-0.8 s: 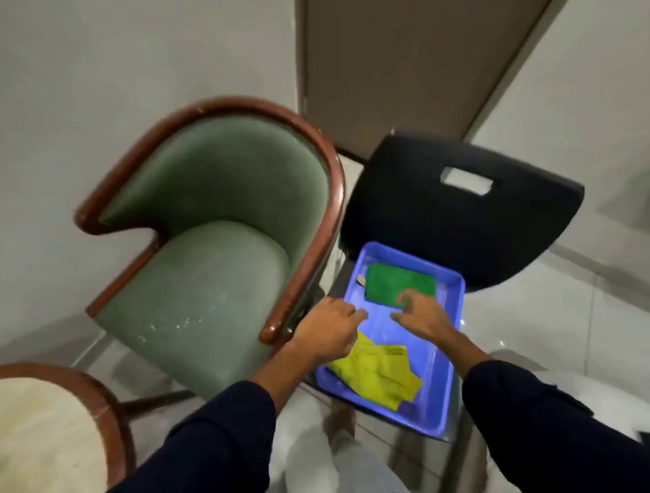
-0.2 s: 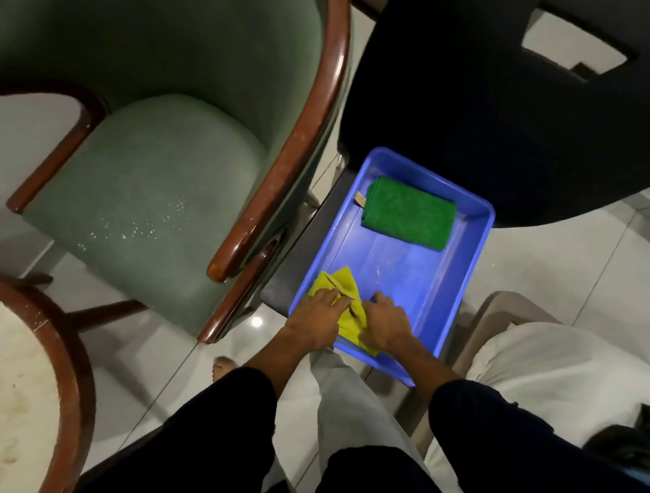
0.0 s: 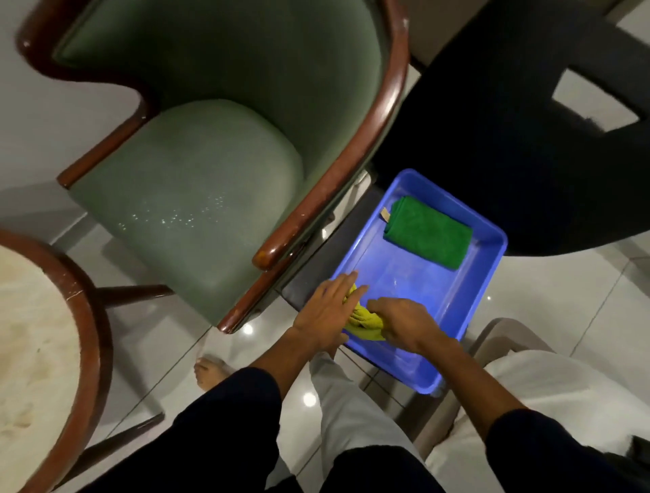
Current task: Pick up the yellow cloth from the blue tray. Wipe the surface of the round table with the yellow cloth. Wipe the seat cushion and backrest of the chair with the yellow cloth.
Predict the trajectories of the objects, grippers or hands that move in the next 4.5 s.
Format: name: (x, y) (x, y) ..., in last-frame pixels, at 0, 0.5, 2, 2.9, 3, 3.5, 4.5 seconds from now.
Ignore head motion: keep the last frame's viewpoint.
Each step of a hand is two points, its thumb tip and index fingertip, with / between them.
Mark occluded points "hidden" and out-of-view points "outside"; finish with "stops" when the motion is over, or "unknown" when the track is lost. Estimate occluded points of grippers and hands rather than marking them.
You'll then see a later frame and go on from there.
yellow cloth: (365, 320) (141, 344) (161, 205) (228, 194) (257, 193) (145, 254) outside
left hand: (346, 331)/(363, 286) (126, 376)/(122, 359) (62, 252)/(50, 234) (74, 245)/(62, 236) (74, 245)/(63, 237) (84, 234)/(81, 225) outside
right hand: (380, 329)/(373, 315) (152, 336)/(147, 299) (174, 206)/(189, 186) (237, 209)/(253, 190) (261, 195)/(287, 190) (158, 260)/(189, 239) outside

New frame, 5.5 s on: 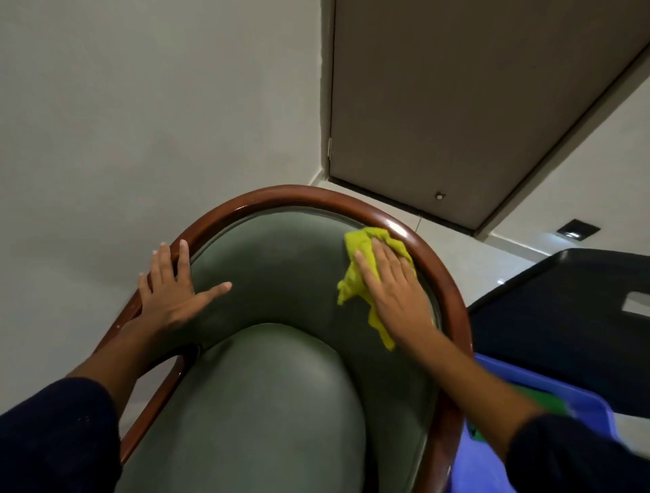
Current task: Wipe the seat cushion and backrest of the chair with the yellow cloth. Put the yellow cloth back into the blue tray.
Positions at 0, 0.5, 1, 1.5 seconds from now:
yellow cloth: (371, 274) outside outside outside
left hand: (226, 284)/(178, 247) (342, 462)/(342, 477) outside outside
right hand: (382, 309)/(368, 258) outside outside outside

